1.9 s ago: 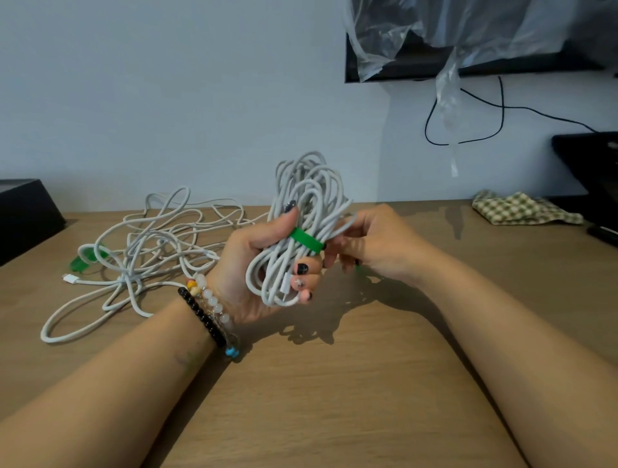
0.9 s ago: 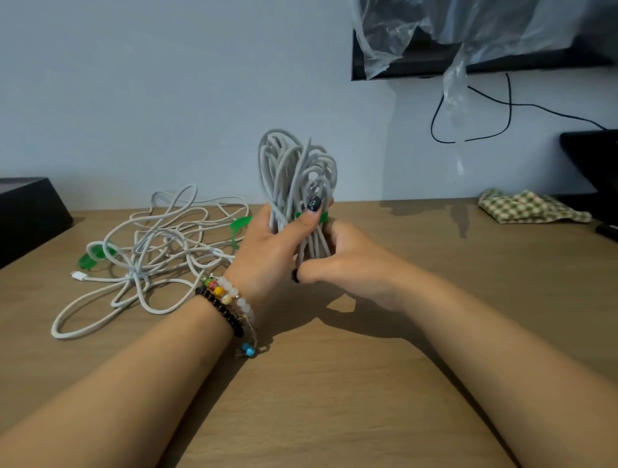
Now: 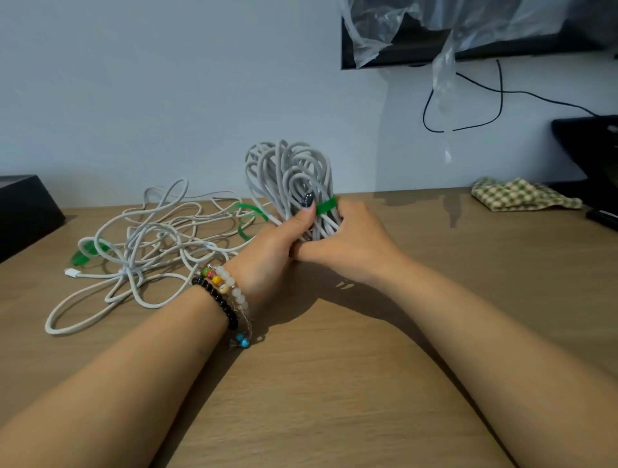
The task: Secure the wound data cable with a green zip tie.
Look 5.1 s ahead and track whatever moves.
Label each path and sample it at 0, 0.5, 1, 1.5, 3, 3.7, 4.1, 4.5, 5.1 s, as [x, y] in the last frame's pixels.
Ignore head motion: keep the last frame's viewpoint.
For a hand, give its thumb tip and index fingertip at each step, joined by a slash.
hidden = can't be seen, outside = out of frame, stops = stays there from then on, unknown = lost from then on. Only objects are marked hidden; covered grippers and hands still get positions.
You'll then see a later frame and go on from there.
coiled white data cable: [297, 193] [301, 196] [301, 203] [300, 200] [331, 192] [327, 196] [328, 196] [313, 193] [320, 208]
green cable tie: [325, 206] [331, 209] [334, 215] [333, 212] [362, 192] [357, 201] [351, 205] [339, 210] [328, 208]
left hand: [314, 210]/[337, 202] [323, 205]/[347, 211] [329, 210]/[352, 225] [327, 206]/[351, 219] [298, 213]/[304, 234] [298, 234]/[303, 223] [313, 216]/[320, 218] [324, 218]/[327, 224] [307, 214]/[306, 220]
right hand: [289, 248]/[297, 225] [292, 251]/[293, 222] [300, 241]/[311, 227] [306, 231]/[326, 211] [308, 234]/[306, 229] [318, 239]/[318, 230] [321, 237]/[324, 228] [312, 236]/[326, 226] [308, 260]/[304, 239]

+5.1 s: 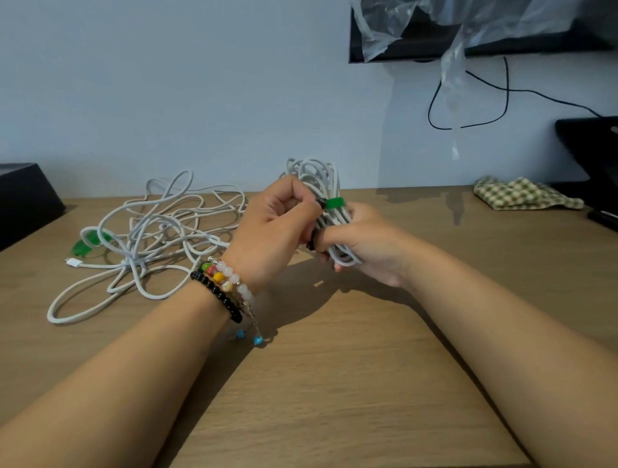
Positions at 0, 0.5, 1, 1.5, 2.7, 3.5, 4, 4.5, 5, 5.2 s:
coiled white data cable: [325, 203] [329, 195] [333, 180] [340, 180] [331, 184] [333, 174] [331, 181] [321, 176] [327, 169] [316, 178]
green cable tie: [334, 203] [335, 190] [334, 189] [334, 195] [350, 185] [337, 188] [332, 195] [328, 184] [331, 183] [326, 182]
left hand: [312, 208]/[313, 214] [317, 202]/[308, 207] [323, 199]/[314, 207] [313, 202]/[312, 211] [313, 213]/[330, 214] [309, 212]/[327, 209] [313, 215]/[329, 217] [311, 213]/[325, 222] [307, 208]/[326, 209] [308, 213]/[323, 217]
right hand: [312, 254]/[309, 233] [336, 221]/[314, 210] [333, 190]/[323, 194] [334, 191]/[334, 196] [328, 191]/[322, 195] [347, 174]/[336, 157] [335, 176]/[332, 174] [340, 175]/[334, 151] [338, 176]/[347, 151] [323, 192]/[332, 163]

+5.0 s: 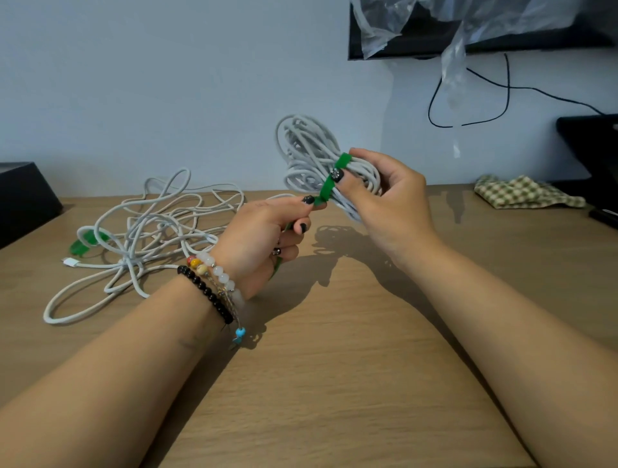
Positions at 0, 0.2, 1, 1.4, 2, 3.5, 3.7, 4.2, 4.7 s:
coiled white data cable: [326, 167] [315, 177] [319, 182] [327, 170] [325, 174] [320, 179] [324, 177] [316, 184] [322, 177]
left hand: [306, 207]/[325, 208] [306, 212]/[322, 216] [307, 214]/[301, 224] [310, 208]/[330, 208] [309, 207]/[326, 212] [309, 210]/[324, 212] [310, 212]/[330, 214] [310, 215]/[325, 222] [324, 220]/[343, 220]
right hand: [337, 174]/[346, 149] [322, 190]/[331, 161] [330, 179]/[329, 199] [343, 167]/[341, 184] [329, 185]/[336, 161] [335, 187]/[342, 150] [332, 188]/[340, 135] [342, 167]/[331, 173] [338, 181]/[336, 160]

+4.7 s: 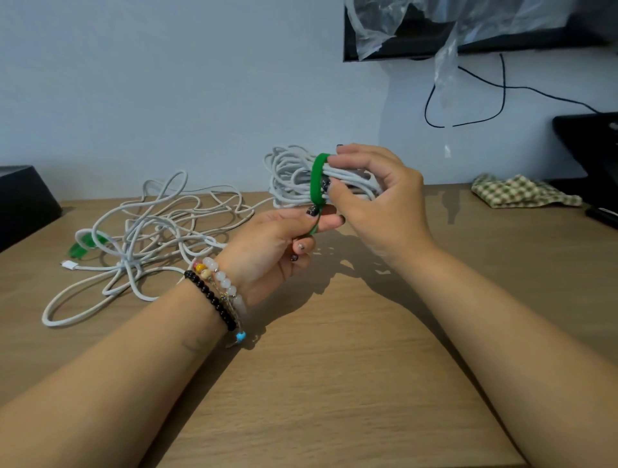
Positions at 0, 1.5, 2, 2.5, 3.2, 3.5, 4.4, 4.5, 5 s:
coiled white data cable: [317, 178] [308, 227] [322, 245] [330, 214] [311, 198] [304, 209] [133, 102] [27, 98] outside
green cable tie: [318, 178] [329, 223] [338, 246] [344, 216] [330, 199] [322, 207] [160, 102] [51, 97] outside
left hand: [319, 221]/[338, 221] [317, 225]/[306, 247] [317, 259]/[324, 285] [331, 220]/[331, 240] [318, 209]/[315, 201] [320, 211]/[305, 211] [126, 94]/[97, 126] outside outside
right hand: [333, 183]/[330, 161] [325, 256]/[337, 232] [334, 275]/[340, 232] [337, 239]/[347, 202] [322, 218]/[333, 190] [323, 241]/[329, 210] [167, 117]/[171, 54] [52, 127]/[72, 55] outside

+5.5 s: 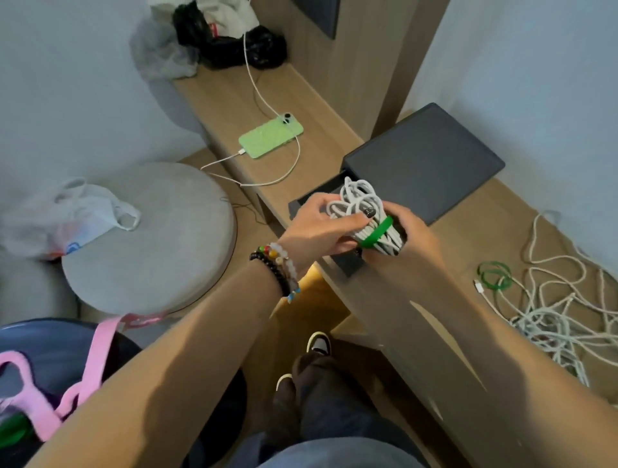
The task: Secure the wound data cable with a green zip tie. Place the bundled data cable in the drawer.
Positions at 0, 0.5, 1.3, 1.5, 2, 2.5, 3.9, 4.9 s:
coiled white data cable: [367, 218] [407, 196] [353, 221] [350, 215] [363, 218] [377, 226] [371, 216] [371, 216]
green cable tie: [377, 232] [417, 201] [357, 223] [355, 215] [364, 209] hidden [367, 211] [367, 211]
tangled white data cable with green tie: [550, 314] [550, 314] [550, 314] [550, 314] [550, 314] [550, 314] [550, 314] outside
left hand: [366, 218]/[353, 207] [337, 202]/[328, 173] [317, 199]/[336, 189] [320, 184]/[344, 171] [340, 203]/[365, 196] [378, 193]/[391, 199] [577, 380]/outside outside
right hand: [354, 248]/[371, 205] [398, 210]/[418, 179] [349, 235]/[365, 202] [350, 239]/[369, 208] [362, 238]/[370, 223] [400, 242]/[408, 231] [586, 411]/[613, 386] outside

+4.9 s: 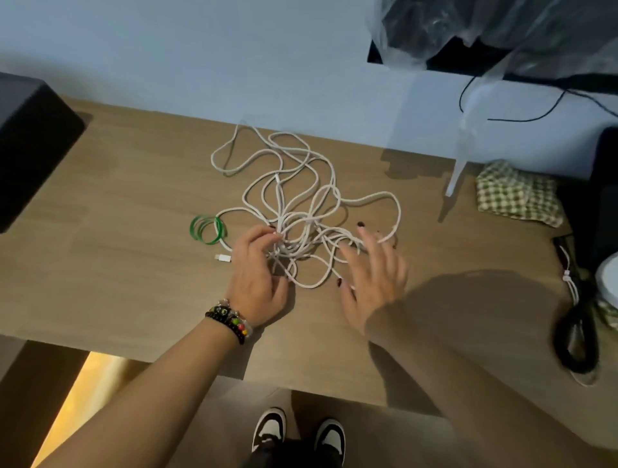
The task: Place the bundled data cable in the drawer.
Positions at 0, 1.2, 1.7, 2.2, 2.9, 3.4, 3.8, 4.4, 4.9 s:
tangled white data cable with green tie: [304, 222] [317, 230] [321, 255] [340, 243] [348, 225] [363, 215] [367, 214] [372, 214] [355, 203]
left hand: [279, 272]/[280, 230] [291, 277]/[294, 258] [282, 299]/[286, 290] [260, 279]/[264, 274] [304, 273]/[303, 290] [274, 211]/[279, 243] [307, 239]/[313, 226] [324, 231]/[294, 243] [306, 205]/[283, 218]
right hand: [348, 281]/[344, 243] [315, 284]/[322, 259] [316, 326]/[337, 312] [326, 301]/[328, 283] [321, 279]/[315, 258] [332, 247]/[332, 239] [337, 235]/[339, 236] [328, 242]/[330, 245] [317, 230]/[314, 233]

